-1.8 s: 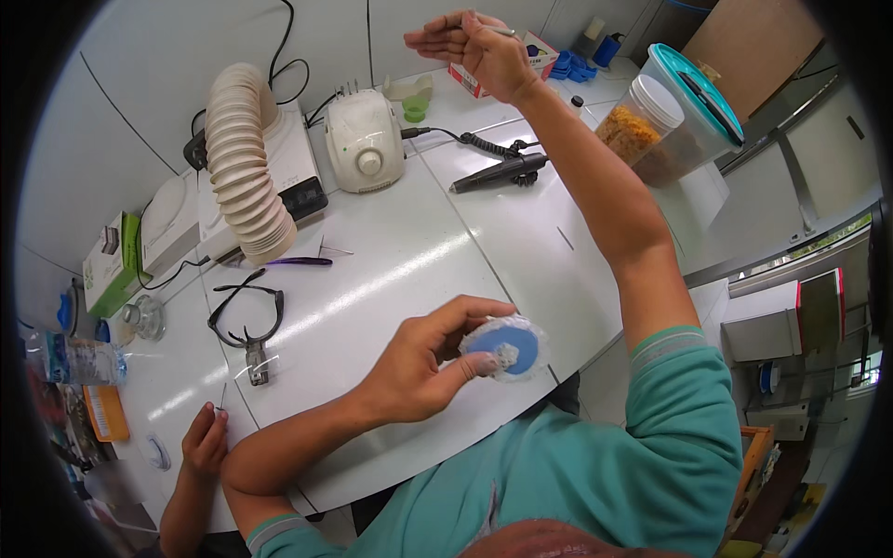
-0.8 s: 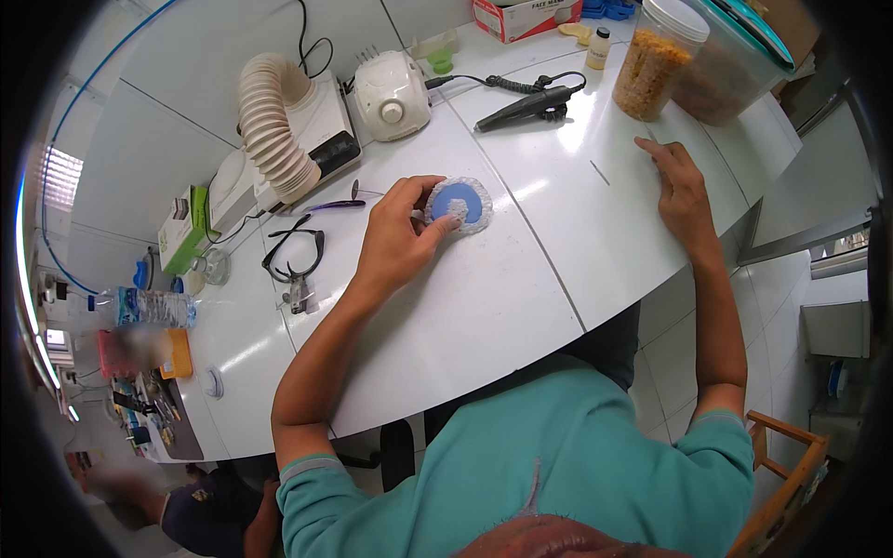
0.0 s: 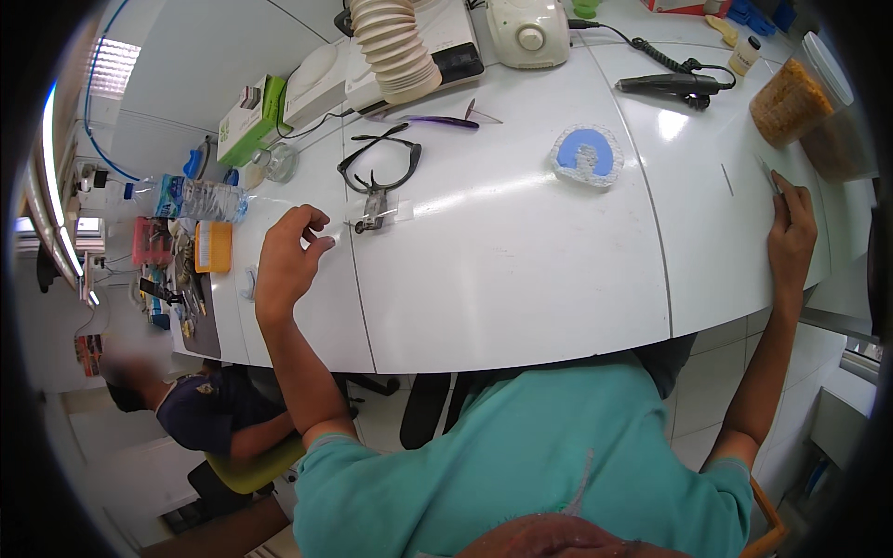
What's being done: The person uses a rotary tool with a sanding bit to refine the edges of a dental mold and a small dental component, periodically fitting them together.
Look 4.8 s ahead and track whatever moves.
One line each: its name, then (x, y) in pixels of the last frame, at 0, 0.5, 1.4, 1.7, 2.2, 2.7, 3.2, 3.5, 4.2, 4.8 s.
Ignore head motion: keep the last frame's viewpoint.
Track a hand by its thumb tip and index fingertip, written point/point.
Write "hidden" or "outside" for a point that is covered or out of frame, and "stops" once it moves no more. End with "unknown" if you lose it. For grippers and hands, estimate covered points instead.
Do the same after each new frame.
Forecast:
black rotary tool handpiece: (667, 85) (667, 85) (646, 78) (672, 61) (681, 71) (679, 72) (679, 74) (681, 81) stops
small sanding disc bit: (360, 227) (354, 242) outside outside (622, 20) (621, 21) (621, 23) (634, 35) (635, 38) (628, 28)
left hand: (328, 239)/(325, 220) (341, 246)/(341, 234) outside (591, 12)/(595, 8) (626, 41)/(633, 39) (624, 42)/(630, 40) (627, 47)/(632, 45) (644, 60)/(645, 47) (617, 30)/(631, 45) (609, 22)/(620, 41)
right hand: (784, 198)/(777, 172) (780, 198)/(778, 175) (641, 93)/(632, 75) (662, 77)/(665, 52) (670, 87)/(671, 62) (671, 89)/(670, 64) (667, 91)/(671, 65) (662, 96)/(672, 70) (668, 109)/(662, 51) (662, 106)/(686, 78)

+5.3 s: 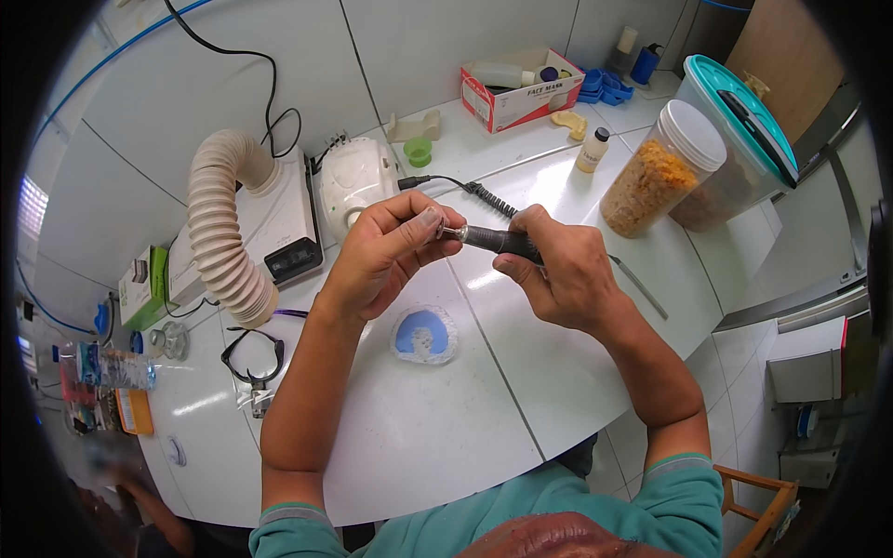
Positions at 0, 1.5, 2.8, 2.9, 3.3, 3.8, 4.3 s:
blue and white dental mold: (423, 336) (424, 338) (395, 326) (395, 321) (395, 312) (394, 339) (394, 335)
black rotary tool handpiece: (508, 243) (537, 200) (498, 272) (498, 279) (494, 295) (482, 302) (473, 299)
small sanding disc bit: (441, 229) (478, 161) (453, 265) (459, 273) (456, 306) (446, 308) (437, 302)
left hand: (430, 208)/(440, 222) (424, 331)/(407, 284) (390, 331)/(390, 321) (382, 330)/(388, 324) (399, 346)/(403, 325) (412, 357)/(404, 311) (409, 356)/(393, 295)
right hand: (492, 264)/(522, 241) (523, 207)/(530, 199) (476, 292)/(482, 262) (479, 296)/(480, 271) (478, 309)/(470, 289) (474, 316)/(482, 300) (468, 313)/(477, 298)

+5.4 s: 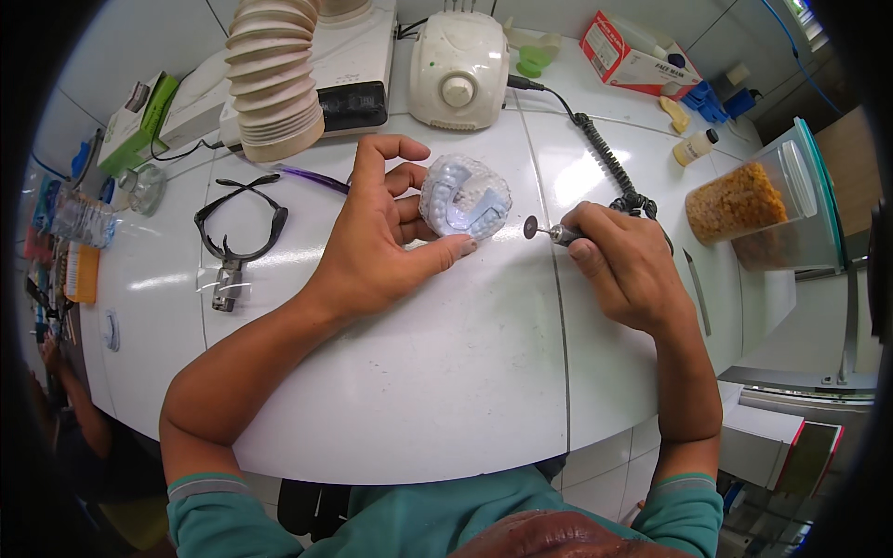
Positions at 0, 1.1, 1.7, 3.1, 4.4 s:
blue and white dental mold: (465, 199) (497, 218) stops
small sanding disc bit: (532, 227) (517, 243) stops
left hand: (465, 247)/(427, 154) (473, 243)/(496, 193) stops
right hand: (566, 242)/(580, 241) (551, 252)/(575, 250) stops

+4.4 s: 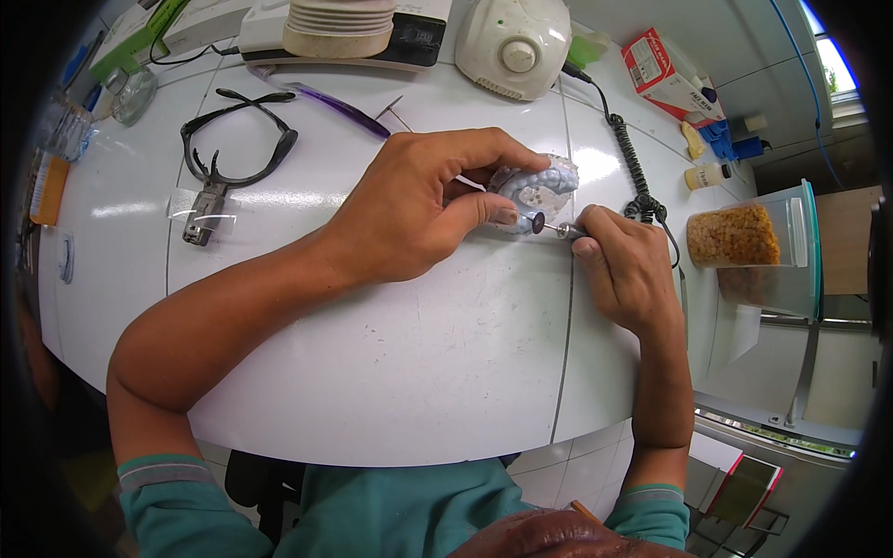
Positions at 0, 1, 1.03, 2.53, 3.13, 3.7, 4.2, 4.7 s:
blue and white dental mold: (534, 193) (521, 194) (521, 194) (514, 190) stops
small sanding disc bit: (539, 223) (545, 221) (545, 221) (545, 212) stops
left hand: (503, 208)/(539, 166) (508, 205)/(520, 163) (509, 205)/(520, 163) (499, 185)/(493, 171) (499, 180)/(491, 171) (498, 177)/(490, 166) stops

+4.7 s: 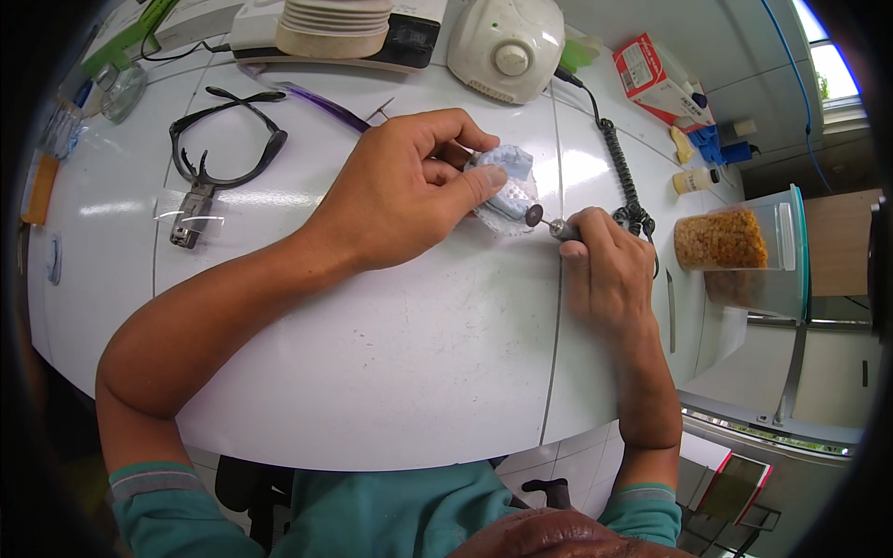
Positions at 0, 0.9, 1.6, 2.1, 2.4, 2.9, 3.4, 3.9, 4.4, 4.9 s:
black rotary tool handpiece: (569, 232) (595, 222) (575, 226) stops
small sanding disc bit: (534, 216) (570, 195) (541, 204) stops
left hand: (486, 181)/(482, 164) (484, 164)/(496, 172) (494, 219)/(498, 165) (494, 222)/(498, 175) stops
right hand: (558, 231)/(578, 239) (592, 221)/(595, 227) (566, 229)/(578, 235) (561, 227)/(575, 231) stops

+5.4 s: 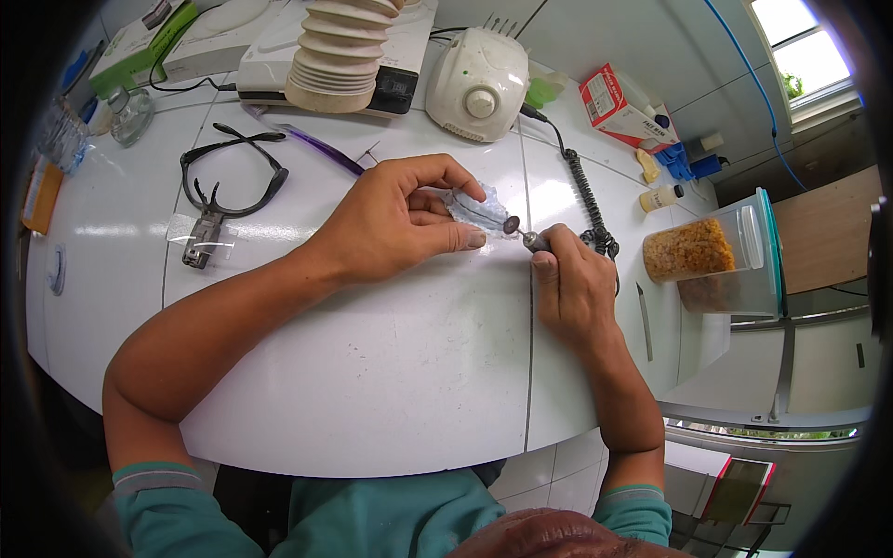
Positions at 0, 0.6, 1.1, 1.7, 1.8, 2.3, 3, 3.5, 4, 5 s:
blue and white dental mold: (477, 209) (477, 210) (482, 209) (498, 232) (498, 242) (495, 255) (482, 222) (477, 230) (482, 260) (464, 234)
black rotary tool handpiece: (540, 244) (540, 245) (550, 243) (556, 253) (550, 253) (534, 261) (551, 268) (566, 259) (549, 268) (567, 257)
small sanding disc bit: (512, 225) (512, 225) (525, 223) (525, 236) (515, 237) (491, 248) (522, 221) (531, 221) (484, 246) (523, 223)
left hand: (472, 247)/(473, 208) (472, 247)/(474, 207) (472, 246)/(472, 209) (474, 262)/(507, 189) (472, 270)/(509, 199) (466, 280)/(511, 216) (473, 261)/(504, 182) (459, 271)/(475, 191) (462, 314)/(482, 211) (462, 283)/(437, 200)
right hand: (531, 246)/(545, 253) (530, 247)/(545, 253) (543, 243)/(553, 250) (542, 255)/(555, 255) (535, 257)/(554, 257) (514, 270)/(550, 267) (540, 280)/(549, 267) (547, 275)/(562, 238) (547, 293)/(556, 244) (550, 268)/(560, 238)

